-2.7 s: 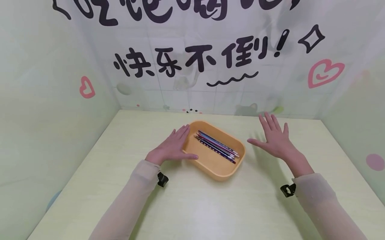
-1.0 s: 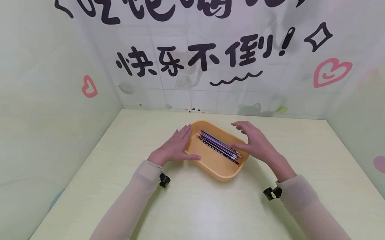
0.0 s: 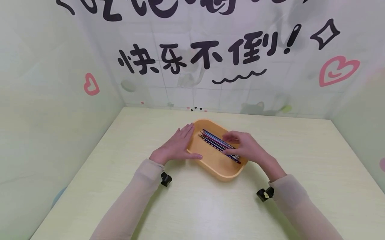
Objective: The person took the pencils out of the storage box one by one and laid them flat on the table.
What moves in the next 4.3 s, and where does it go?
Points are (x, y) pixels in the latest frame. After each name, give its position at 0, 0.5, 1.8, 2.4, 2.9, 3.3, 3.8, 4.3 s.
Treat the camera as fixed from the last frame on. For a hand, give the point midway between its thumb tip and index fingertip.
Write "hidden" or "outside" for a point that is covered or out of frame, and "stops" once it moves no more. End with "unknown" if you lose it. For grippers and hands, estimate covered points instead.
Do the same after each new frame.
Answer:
right hand: (217, 145) (214, 149) (214, 152) (212, 154) (211, 154) (212, 154) (214, 150) (218, 147)

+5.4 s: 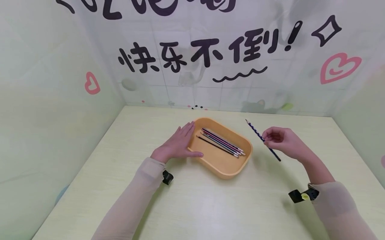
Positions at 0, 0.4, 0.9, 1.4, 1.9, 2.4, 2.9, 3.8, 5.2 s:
dark blue pencil with white spots: (263, 140) (280, 146) (293, 151) (295, 154) (293, 159) stops
right hand: (258, 142) (274, 147) (286, 152) (287, 155) (287, 159) (285, 158) (276, 155) (255, 155) (218, 152)

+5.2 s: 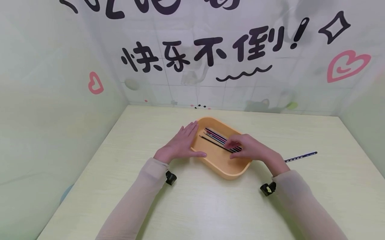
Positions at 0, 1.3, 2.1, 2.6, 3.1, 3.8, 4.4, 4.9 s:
black pencil with white eraser: (221, 147) (222, 152) (224, 146) (226, 149) (232, 148) (248, 153) (281, 156) (298, 158)
right hand: (222, 153) (222, 153) (223, 147) (223, 150) (225, 151) (247, 153) (276, 157) (292, 160)

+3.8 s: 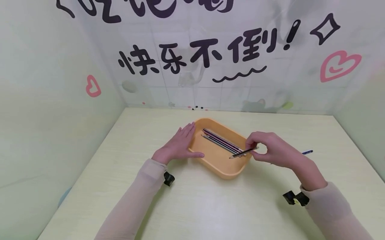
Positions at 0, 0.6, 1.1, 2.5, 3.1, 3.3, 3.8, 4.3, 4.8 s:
black pencil with white eraser: (245, 152) (277, 154) (294, 156) (295, 162) stops
right hand: (244, 152) (272, 156) (288, 158) (293, 161) (284, 157) (281, 156) (269, 155) (255, 152) (244, 151)

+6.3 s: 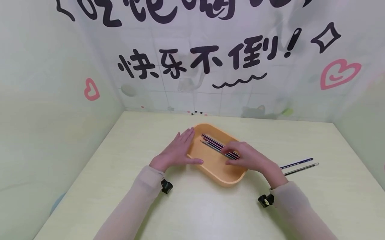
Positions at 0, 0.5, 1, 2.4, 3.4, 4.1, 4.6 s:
teal pencil with white eraser: (220, 151) (220, 151) (220, 151) (220, 157) (219, 157) (225, 147) (237, 145)
right hand: (218, 158) (213, 158) (212, 157) (213, 156) (214, 157) (221, 152) (233, 147)

